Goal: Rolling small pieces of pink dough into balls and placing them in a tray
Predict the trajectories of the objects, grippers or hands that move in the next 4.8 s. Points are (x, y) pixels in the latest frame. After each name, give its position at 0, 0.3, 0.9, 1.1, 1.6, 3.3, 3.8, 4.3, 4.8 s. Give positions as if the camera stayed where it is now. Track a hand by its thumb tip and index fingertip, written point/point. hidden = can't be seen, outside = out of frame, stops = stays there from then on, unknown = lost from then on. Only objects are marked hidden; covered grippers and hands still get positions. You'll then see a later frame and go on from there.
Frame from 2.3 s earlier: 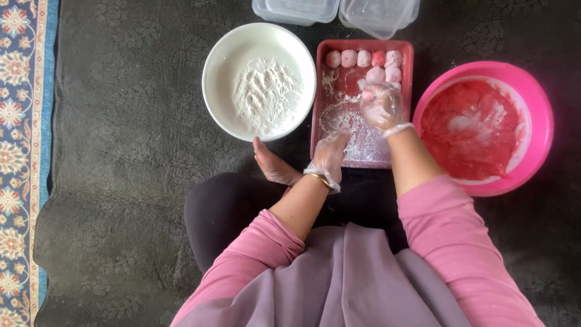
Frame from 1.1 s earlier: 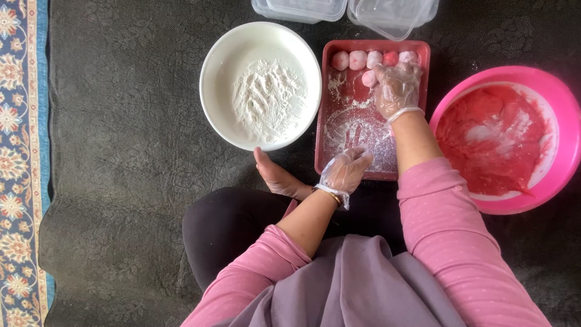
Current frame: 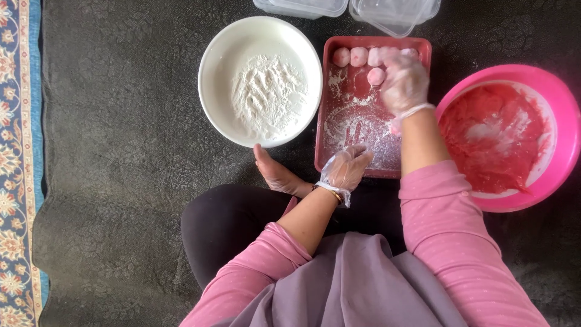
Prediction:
floured pink dough ball: hidden hidden (396, 84) (413, 71) (358, 137) hidden (354, 143) (349, 145) (344, 148)
left hand: (372, 154)/(372, 151) (371, 154)/(363, 160) (370, 152)/(370, 148) (369, 147)/(363, 144) (355, 133)/(360, 120) (347, 124)/(383, 125) (324, 121)/(359, 116) (313, 114)/(356, 108) (332, 114)/(356, 133)
right hand: (390, 67)/(390, 62) (392, 75)/(389, 71) (393, 82)/(398, 84) (404, 67)/(404, 67) (355, 141)/(358, 135) (363, 154)/(373, 115) (335, 157)/(343, 117) (336, 180)/(332, 125) (356, 145)/(358, 110)

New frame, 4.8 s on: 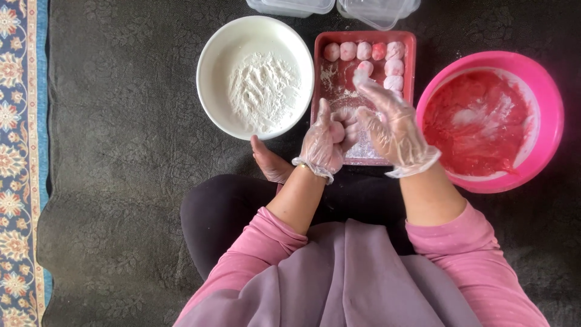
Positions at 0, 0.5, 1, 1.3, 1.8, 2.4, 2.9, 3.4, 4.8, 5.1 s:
floured pink dough ball: (336, 132) (358, 102) (374, 82) (385, 65) stops
left hand: (323, 99)/(346, 117) (308, 101)/(342, 101) (331, 105)/(337, 105) (348, 111)/(350, 108) (346, 113)/(352, 108) (348, 117)/(356, 114) (347, 116)/(357, 115) (346, 115)/(354, 113) (328, 129)/(345, 125) (330, 128)/(346, 124)
right hand: (344, 122)/(345, 89) (333, 136)/(323, 125) (369, 84)/(370, 84) (377, 68)/(377, 56) (362, 78)/(362, 65) (399, 64)/(398, 61) (389, 71)/(392, 69) (451, 45)/(456, 41) (445, 138)/(454, 139) (445, 136)/(452, 132)

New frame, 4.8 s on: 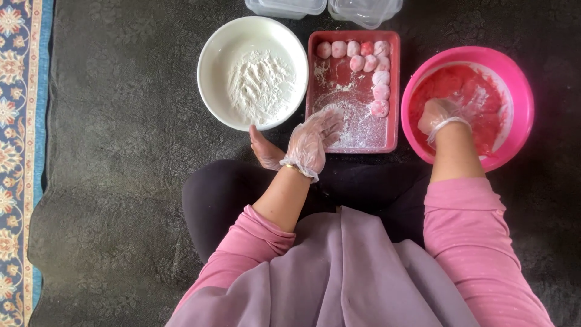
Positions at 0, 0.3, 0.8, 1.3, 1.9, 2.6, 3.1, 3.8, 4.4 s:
piece of red-pink dough: hidden hidden hidden hidden hidden hidden hidden (426, 113) (440, 100)
right hand: (425, 124)/(434, 126) (426, 122)/(432, 119) (423, 124)/(427, 127) (430, 121)/(433, 129) (411, 115)/(418, 119) (437, 107)/(437, 109) (424, 126)/(423, 119) (433, 118)/(425, 116) (434, 98)/(437, 96)

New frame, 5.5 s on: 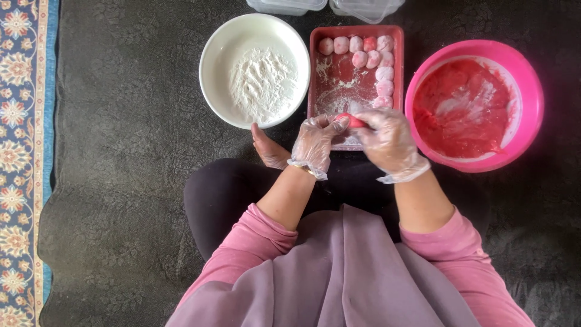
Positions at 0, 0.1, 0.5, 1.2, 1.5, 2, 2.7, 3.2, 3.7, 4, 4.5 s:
piece of red-pink dough: (350, 121) (353, 119) (392, 95) (350, 118) (352, 114) (350, 116) (347, 117) (356, 115) (357, 106) (352, 116) (332, 108)
left hand: (351, 118)/(348, 119) (348, 115)/(344, 116) (340, 109)/(337, 108) (350, 113)/(348, 113) (340, 108)/(339, 108) (358, 110)/(357, 109) (348, 125)/(354, 120) (344, 112)/(347, 113) (338, 105)/(339, 104) (349, 115)/(351, 115) (344, 109)/(340, 104)
right hand: (352, 129)/(349, 115) (356, 123)/(355, 115) (393, 102)/(391, 93) (360, 118)/(358, 111) (373, 114)/(373, 106) (354, 116)/(354, 111) (345, 125)/(339, 104) (367, 114)/(364, 109) (380, 98)/(385, 91) (358, 111)/(359, 115) (343, 127)/(331, 106)

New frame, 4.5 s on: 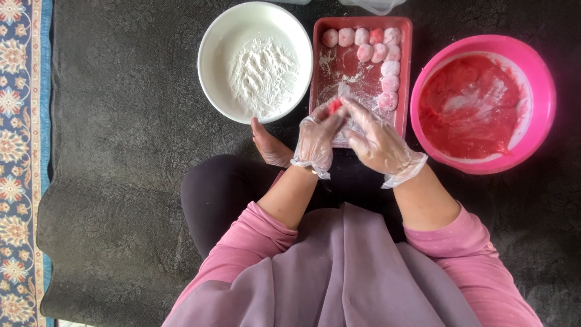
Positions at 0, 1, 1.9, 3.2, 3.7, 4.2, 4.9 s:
piece of red-pink dough: (335, 106) (359, 119) (351, 116) (357, 116) (362, 107) (334, 111) (351, 121)
left hand: (347, 107)/(343, 102) (356, 117)/(356, 119) (350, 118)/(350, 119) (352, 114)/(353, 113) (346, 109)/(344, 105) (350, 106)/(348, 100) (351, 116)/(354, 114)
right hand: (346, 127)/(334, 105) (369, 117)/(364, 115) (357, 111)/(355, 111) (370, 112)/(367, 105) (385, 99)/(390, 91) (343, 127)/(339, 127) (368, 117)/(361, 113)

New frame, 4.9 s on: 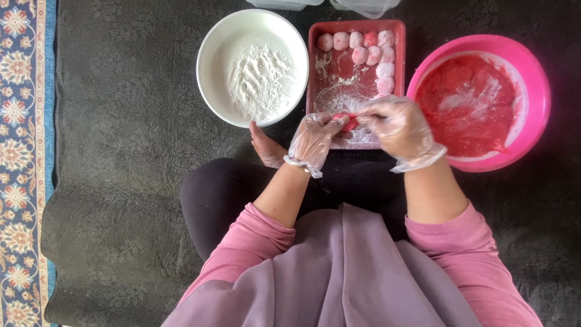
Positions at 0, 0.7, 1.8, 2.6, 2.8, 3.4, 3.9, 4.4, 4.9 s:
piece of red-pink dough: (347, 121) (341, 111) (336, 110) (339, 115) (350, 120) (345, 116) (356, 110) (335, 112) (341, 120)
left hand: (347, 116)/(350, 114) (332, 110)/(338, 103) (320, 102)/(326, 100) (351, 119)/(346, 113) (351, 112)/(347, 108) (344, 118)/(339, 109) (345, 107)/(344, 103) (341, 109)/(339, 100) (354, 122)/(357, 119)
right hand: (363, 116)/(356, 112) (441, 79)/(440, 72) (422, 116)/(420, 121) (344, 123)/(343, 110) (341, 124)/(341, 107) (361, 119)/(360, 109) (366, 104)/(368, 99) (355, 125)/(355, 98) (348, 127)/(341, 115)

